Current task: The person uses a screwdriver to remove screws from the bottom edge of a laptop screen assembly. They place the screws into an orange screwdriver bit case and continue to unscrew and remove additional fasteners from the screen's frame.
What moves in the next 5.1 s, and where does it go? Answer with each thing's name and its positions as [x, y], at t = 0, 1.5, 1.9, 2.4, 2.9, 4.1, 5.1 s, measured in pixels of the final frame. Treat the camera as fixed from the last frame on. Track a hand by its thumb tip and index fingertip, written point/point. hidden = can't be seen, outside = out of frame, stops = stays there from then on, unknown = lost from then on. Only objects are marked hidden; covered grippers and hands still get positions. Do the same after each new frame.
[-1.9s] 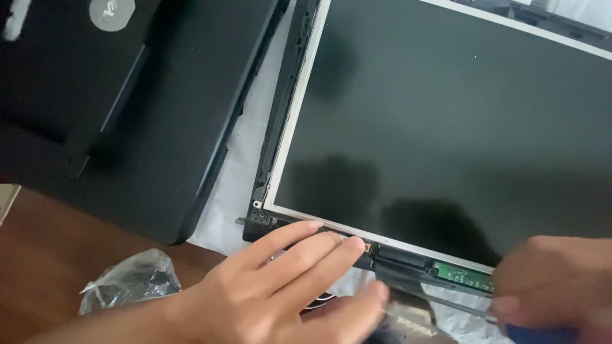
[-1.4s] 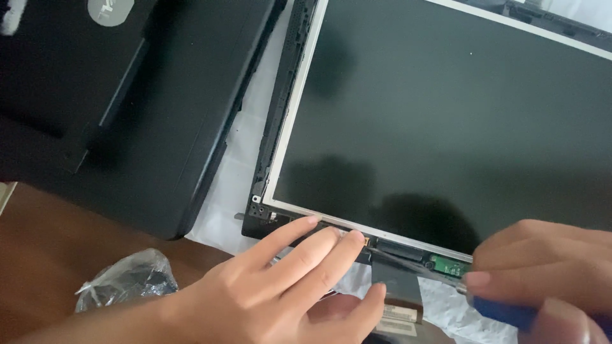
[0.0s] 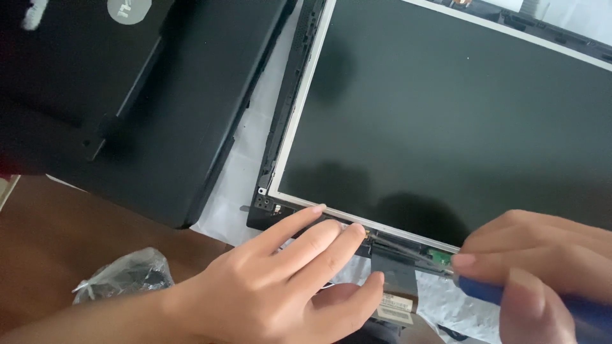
blue and gray screwdriver: [484, 288] [534, 279] [470, 241] [511, 259] hidden [602, 303] [595, 272]
flat display ribbon cable with connector: [395, 287] [403, 297] outside hidden hidden hidden hidden
left hand: [381, 294]/[380, 284] [376, 296]/[379, 286] [359, 312]/[378, 213] [504, 287]/[521, 114] [472, 240]/[489, 116] [536, 297]/[559, 176] unknown
right hand: [507, 279]/[453, 271] [423, 221]/[466, 274] [489, 205]/[403, 179] [429, 279]/[441, 249] [592, 166]/[522, 228] [433, 260]/[517, 267] [436, 231]/[490, 236]

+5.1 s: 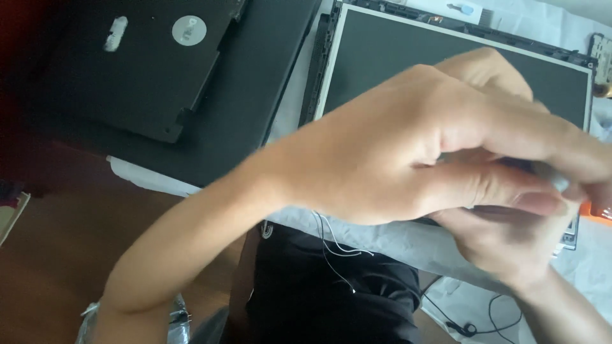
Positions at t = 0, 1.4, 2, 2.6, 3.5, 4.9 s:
blue and gray screwdriver: [521, 166] [430, 189] [499, 91] [461, 132] [462, 139] [487, 200]
flat display ribbon cable with connector: hidden [403, 230] [423, 209] [400, 224] [401, 226] [432, 213]
left hand: [491, 108]/[494, 81] [350, 181]/[351, 190] [399, 204]/[375, 177] [396, 236]/[375, 174] [392, 234]/[376, 177] [528, 174]/[602, 194]
right hand: [429, 180]/[466, 178] [418, 205]/[409, 199] [506, 69]/[486, 66] [426, 147]/[439, 121] [422, 155]/[440, 127] [423, 199]/[456, 148]

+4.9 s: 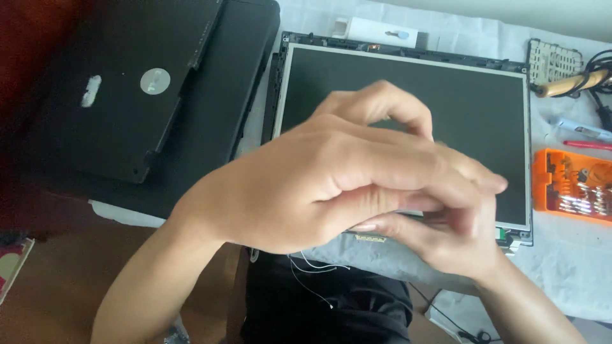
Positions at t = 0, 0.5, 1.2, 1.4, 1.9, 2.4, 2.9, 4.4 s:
blue and gray screwdriver: [409, 210] [456, 128] [450, 133] [444, 138] [445, 143] [443, 146] [427, 144] [434, 144]
flat display ribbon cable with connector: [371, 237] [371, 237] [371, 237] [371, 237] [371, 237] [371, 237] [383, 213] [371, 246]
left hand: [421, 187]/[472, 200] [320, 192]/[341, 171] [314, 204]/[325, 209] [307, 205]/[323, 208] [329, 219]/[331, 211] [328, 221]/[334, 214] [368, 223]/[371, 194] [357, 215]/[367, 216]
right hand: [370, 212]/[391, 164] [433, 145]/[417, 113] [430, 137]/[431, 119] [422, 146]/[428, 119] [421, 147]/[427, 118] [418, 150]/[427, 120] [430, 152]/[438, 121] [429, 151]/[431, 131]

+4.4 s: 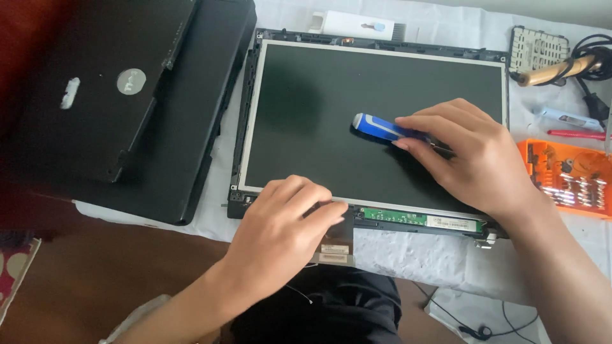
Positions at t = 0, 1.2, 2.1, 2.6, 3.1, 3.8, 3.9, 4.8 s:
flat display ribbon cable with connector: [337, 241] [341, 240] [336, 205] [336, 239] [347, 234] [348, 237] [348, 237] [344, 229]
left hand: [329, 210]/[337, 211] [323, 216]/[327, 227] [320, 218]/[304, 212] [317, 210]/[314, 220] [331, 213]/[333, 216] [341, 221]/[345, 217] [340, 217]/[345, 215] [315, 247]/[334, 215]
right hand: [399, 144]/[400, 124] [356, 220]/[344, 214] [335, 224]/[337, 206] [350, 225]/[341, 222] [371, 251]/[366, 223] [381, 231]/[374, 221] [380, 231]/[374, 221] [369, 257]/[359, 214]

